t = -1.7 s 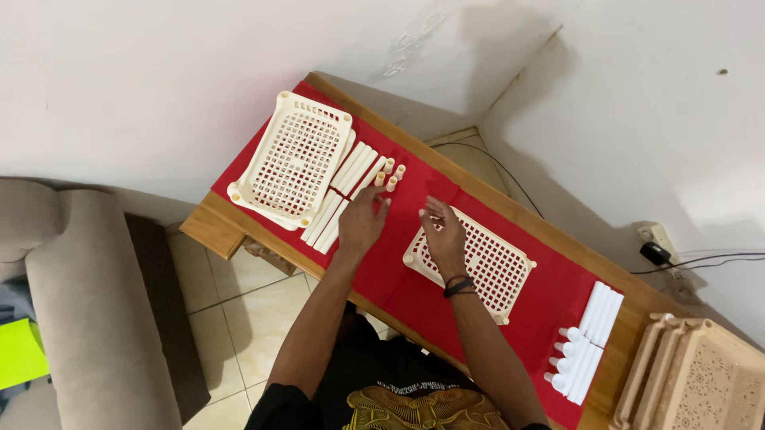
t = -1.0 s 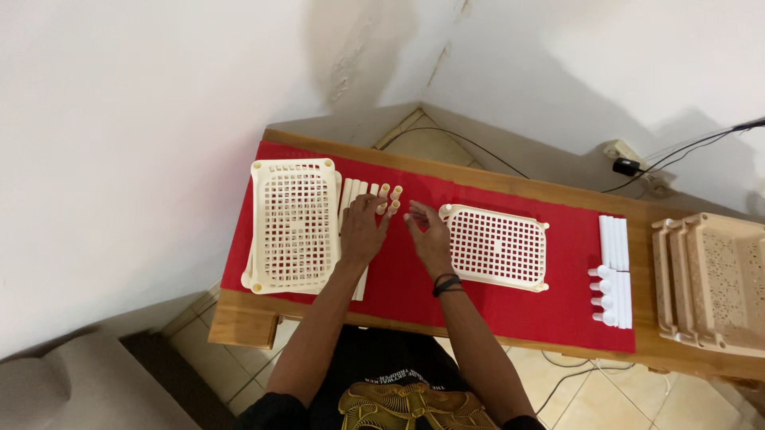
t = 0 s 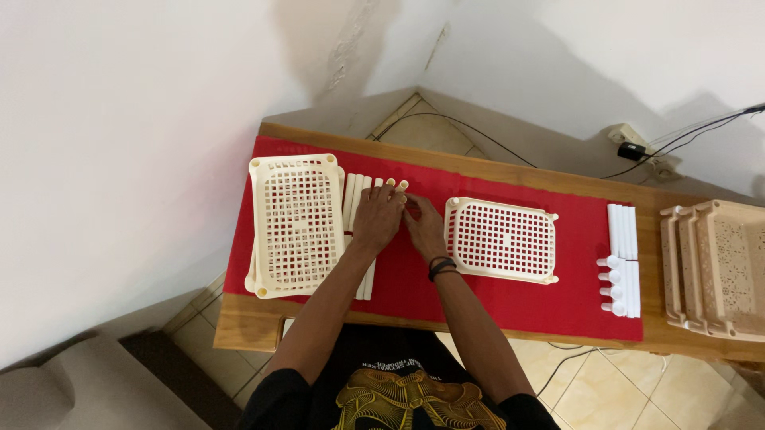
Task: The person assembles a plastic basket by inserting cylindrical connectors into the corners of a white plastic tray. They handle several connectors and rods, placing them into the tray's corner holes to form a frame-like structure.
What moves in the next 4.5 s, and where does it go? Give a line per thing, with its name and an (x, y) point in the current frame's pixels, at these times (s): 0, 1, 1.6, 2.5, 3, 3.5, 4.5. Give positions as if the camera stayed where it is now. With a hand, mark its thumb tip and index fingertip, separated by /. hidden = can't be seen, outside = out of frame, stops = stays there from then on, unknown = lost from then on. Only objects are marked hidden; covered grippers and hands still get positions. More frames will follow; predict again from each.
short cream cylindrical connector: (403, 202) (415, 208) (453, 220) (555, 238) (557, 235) (556, 235) (542, 234)
left hand: (400, 205)/(400, 197) (416, 213)/(413, 200) (453, 223)/(449, 212) (546, 237)/(535, 229) (534, 243)/(524, 239) (530, 240)/(538, 242) (529, 238)/(524, 225)
right hand: (403, 210)/(407, 195) (416, 216)/(421, 199) (449, 228)/(455, 212) (528, 242)/(528, 227) (549, 229)/(531, 216) (546, 231)/(530, 213) (534, 239)/(527, 227)

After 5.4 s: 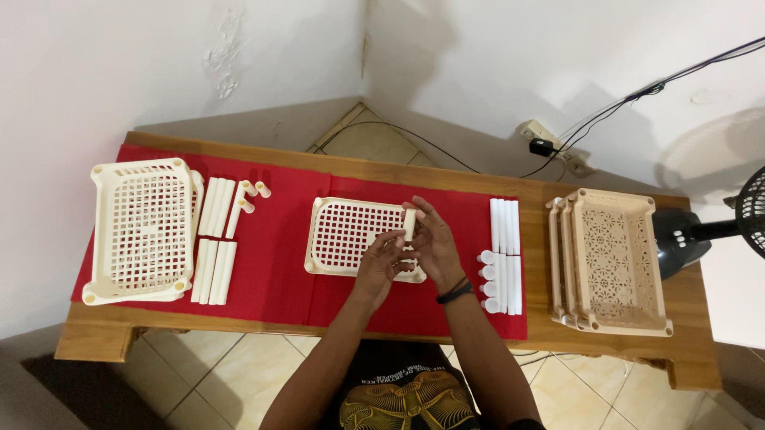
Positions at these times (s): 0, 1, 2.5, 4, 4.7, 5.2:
short cream cylindrical connector: (409, 225) (401, 225) (414, 244) (422, 268) stops
left hand: (399, 242)/(405, 233) (391, 224)/(390, 208) (415, 258)/(413, 245) (417, 275)/(420, 260) (424, 273)/(422, 264) (415, 259)/(420, 259)
right hand: (422, 213)/(415, 201) (419, 231)/(412, 224) (425, 233)/(418, 227) (425, 266)/(423, 263) (427, 267)/(428, 261) (435, 273)/(426, 260)

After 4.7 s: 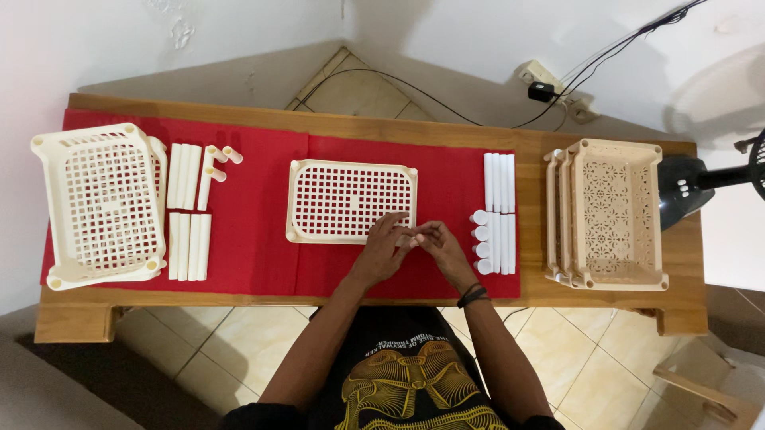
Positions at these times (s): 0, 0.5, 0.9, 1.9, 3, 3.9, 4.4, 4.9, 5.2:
short cream cylindrical connector: (416, 238) (416, 239) (415, 237) (441, 219) (432, 230) (432, 240) (428, 236) stops
left hand: (415, 242)/(413, 232) (406, 229)/(411, 227) (404, 231)/(411, 228) (422, 217)/(437, 215) (420, 232)/(431, 228) (429, 248)/(432, 230) (428, 246)/(429, 225) (426, 245)/(427, 225) (426, 247)/(424, 230)
right hand: (418, 236)/(419, 228) (427, 241)/(417, 228) (414, 245)/(417, 230) (437, 228)/(444, 207) (435, 234)/(440, 216) (443, 222)/(426, 225) (440, 235)/(439, 214) (441, 233)/(436, 215) (463, 231)/(433, 223)

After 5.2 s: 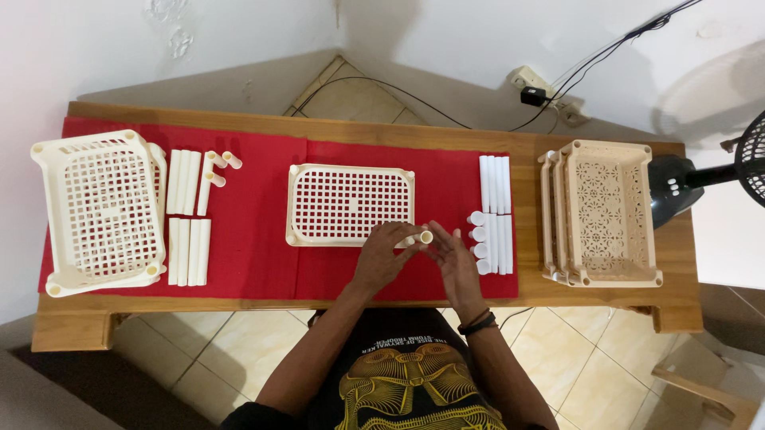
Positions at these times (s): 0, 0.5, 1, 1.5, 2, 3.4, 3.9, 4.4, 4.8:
short cream cylindrical connector: (422, 238) (419, 240) (413, 240) (414, 240) (414, 242) (414, 239) (412, 240) (412, 239) (406, 241)
left hand: (424, 247)/(422, 231) (420, 249)/(417, 233) (414, 249)/(410, 233) (413, 248)/(411, 234) (411, 250)/(410, 235) (410, 253)/(408, 230) (410, 244)/(401, 225) (411, 241)/(401, 224) (406, 235)/(402, 216)
right hand: (460, 231)/(431, 224) (435, 249)/(428, 232) (427, 256)/(422, 237) (420, 250)/(418, 235) (421, 247)/(418, 237) (421, 246)/(423, 223) (420, 240)/(425, 219) (419, 240)/(424, 220) (429, 238)/(433, 218)

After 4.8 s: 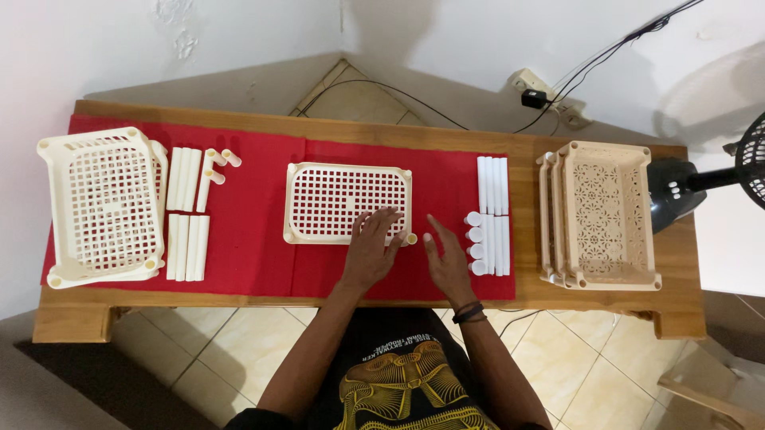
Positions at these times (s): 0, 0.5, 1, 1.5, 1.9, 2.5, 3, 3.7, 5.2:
short cream cylindrical connector: (215, 177) (215, 177) (215, 177) (215, 177) (215, 177) (215, 177) (238, 174) (218, 164) (371, 181)
left hand: (403, 234)/(400, 214) (373, 212)/(360, 190) (356, 201)/(344, 179) (319, 190)/(307, 165) (252, 179)/(240, 156) (228, 177)/(228, 161) (240, 176)/(245, 162) (221, 167)/(226, 156) (373, 181)/(372, 173)
right hand: (427, 237)/(431, 218) (401, 217)/(420, 184) (384, 207)/(399, 174) (345, 194)/(362, 163) (274, 188)/(292, 157) (241, 189)/(255, 160) (248, 186)/(254, 166) (229, 175)/(236, 155) (373, 189)/(382, 171)

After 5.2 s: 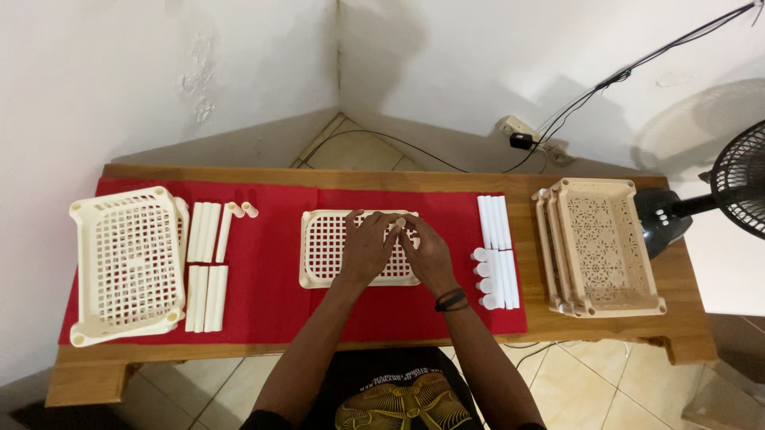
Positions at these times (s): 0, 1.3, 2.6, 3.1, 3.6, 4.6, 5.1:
short cream cylindrical connector: (398, 226) (422, 221) (422, 219) (421, 219) (419, 220) (429, 221) (427, 221)
left hand: (400, 225)/(398, 218) (412, 209)/(410, 213) (412, 229)/(424, 236) (408, 226)/(425, 233) (399, 226)/(412, 237) (431, 241)/(431, 229) (409, 229)/(424, 236)
right hand: (399, 233)/(405, 215) (416, 233)/(421, 218) (426, 209)/(414, 207) (428, 208)/(405, 222) (435, 212)/(424, 206) stops

